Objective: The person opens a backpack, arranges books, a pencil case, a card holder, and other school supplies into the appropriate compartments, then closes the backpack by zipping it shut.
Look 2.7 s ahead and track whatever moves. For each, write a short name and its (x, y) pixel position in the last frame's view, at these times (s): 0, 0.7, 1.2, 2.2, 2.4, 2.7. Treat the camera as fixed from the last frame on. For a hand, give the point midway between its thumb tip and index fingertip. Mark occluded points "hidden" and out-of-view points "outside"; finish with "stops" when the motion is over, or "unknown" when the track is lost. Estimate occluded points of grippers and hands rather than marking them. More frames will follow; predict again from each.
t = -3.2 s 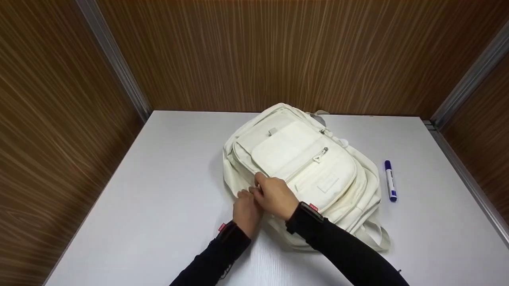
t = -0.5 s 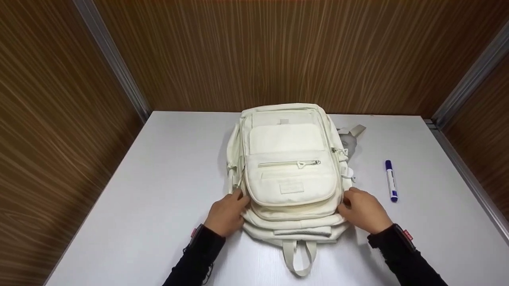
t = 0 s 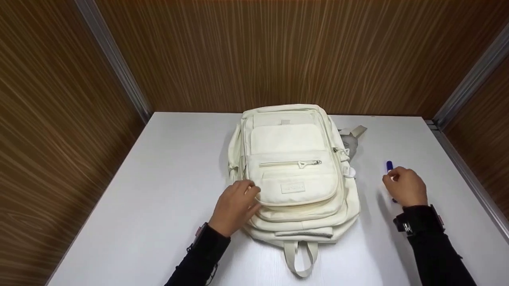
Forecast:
blue and white marker: (392, 180) (388, 181) (376, 175) (302, 169) (299, 167) hidden
left hand: (263, 196) (273, 194) (271, 173) (271, 153) (271, 152) unknown
right hand: (388, 175) (397, 190) (388, 186) (318, 171) (310, 163) unknown

